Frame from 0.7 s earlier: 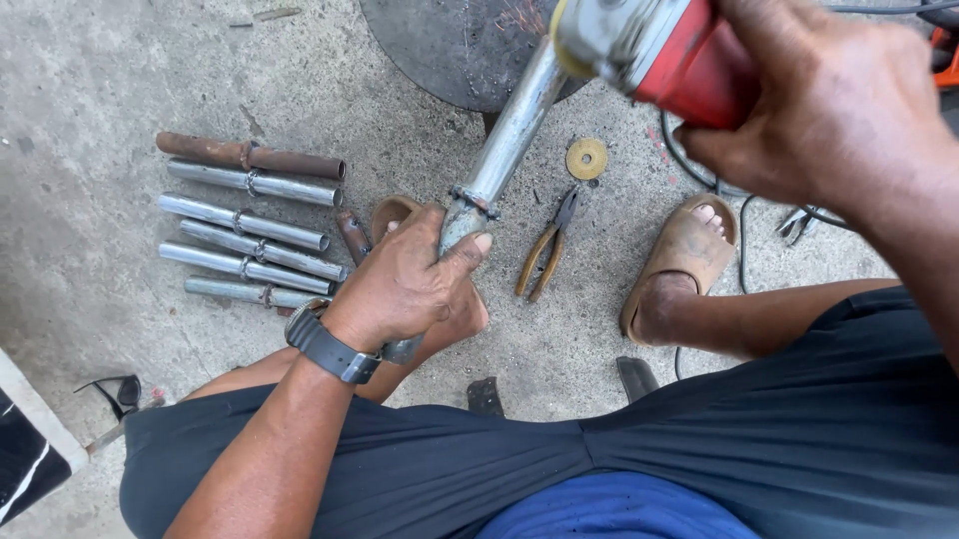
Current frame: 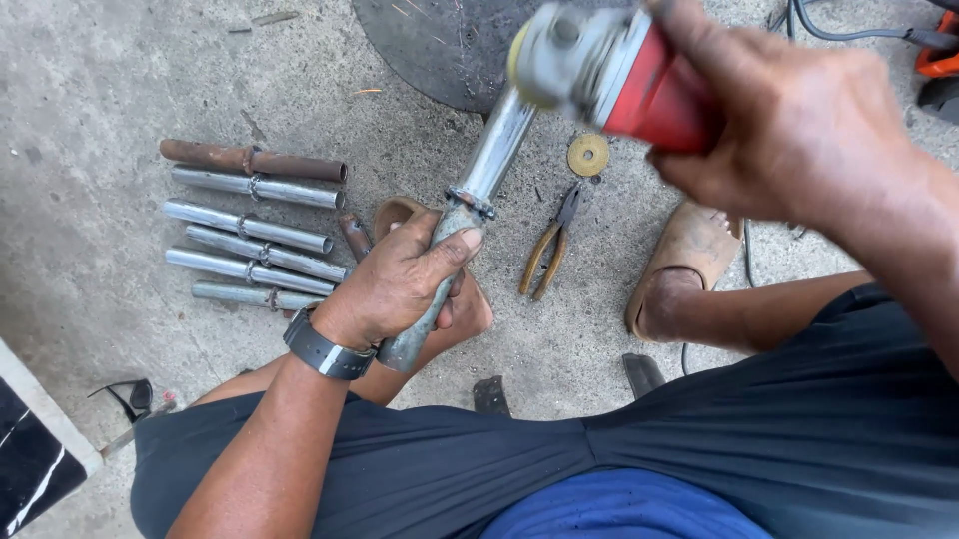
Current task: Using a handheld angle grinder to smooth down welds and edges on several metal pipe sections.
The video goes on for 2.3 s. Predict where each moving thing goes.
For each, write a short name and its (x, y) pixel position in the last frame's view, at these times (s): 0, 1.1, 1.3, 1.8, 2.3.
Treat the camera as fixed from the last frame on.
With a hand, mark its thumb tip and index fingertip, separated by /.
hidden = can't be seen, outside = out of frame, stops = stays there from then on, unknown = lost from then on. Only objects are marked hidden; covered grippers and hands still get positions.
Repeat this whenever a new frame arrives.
left hand: (479, 237)/(458, 278) (473, 233)/(452, 280) (470, 233)/(456, 272) (462, 230)/(469, 260) (465, 233)/(458, 268)
right hand: (677, 153)/outside (689, 113)/outside (659, 154)/outside (681, 128)/outside (686, 112)/outside

